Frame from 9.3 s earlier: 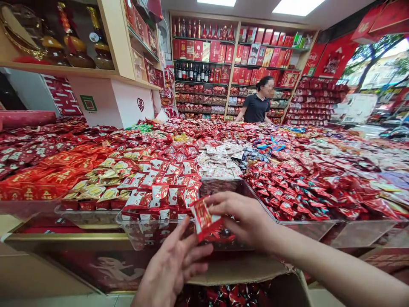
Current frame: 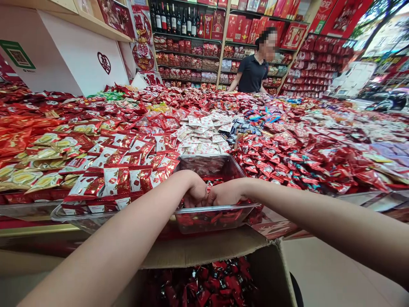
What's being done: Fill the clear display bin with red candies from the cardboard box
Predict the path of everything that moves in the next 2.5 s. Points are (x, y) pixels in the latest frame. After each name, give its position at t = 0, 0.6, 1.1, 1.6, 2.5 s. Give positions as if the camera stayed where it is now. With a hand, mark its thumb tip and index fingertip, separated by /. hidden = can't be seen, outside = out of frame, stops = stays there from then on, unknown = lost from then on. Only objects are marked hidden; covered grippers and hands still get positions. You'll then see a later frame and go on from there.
left hand: (196, 208)/(206, 218) (196, 205)/(206, 212) (192, 205)/(201, 217) (195, 205)/(200, 215) (196, 212)/(217, 211)
right hand: (214, 220)/(206, 221) (220, 208)/(209, 215) (225, 204)/(214, 211) (224, 205)/(219, 210) (228, 207)/(223, 210)

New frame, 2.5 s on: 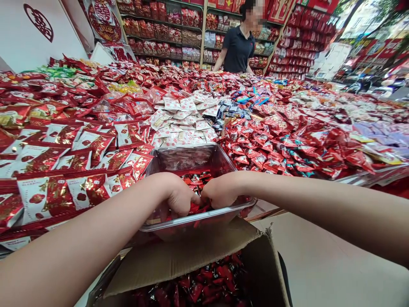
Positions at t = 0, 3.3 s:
right hand: (216, 209)/(211, 210) (277, 279)/(275, 285)

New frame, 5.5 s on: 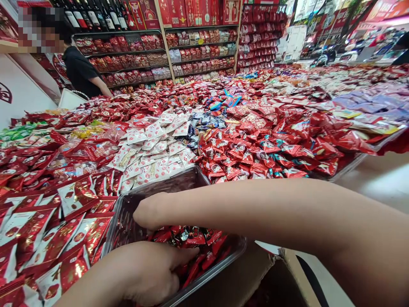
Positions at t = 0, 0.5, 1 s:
right hand: (151, 234)/(144, 230) (189, 211)/(182, 214) (198, 218)/(191, 220)

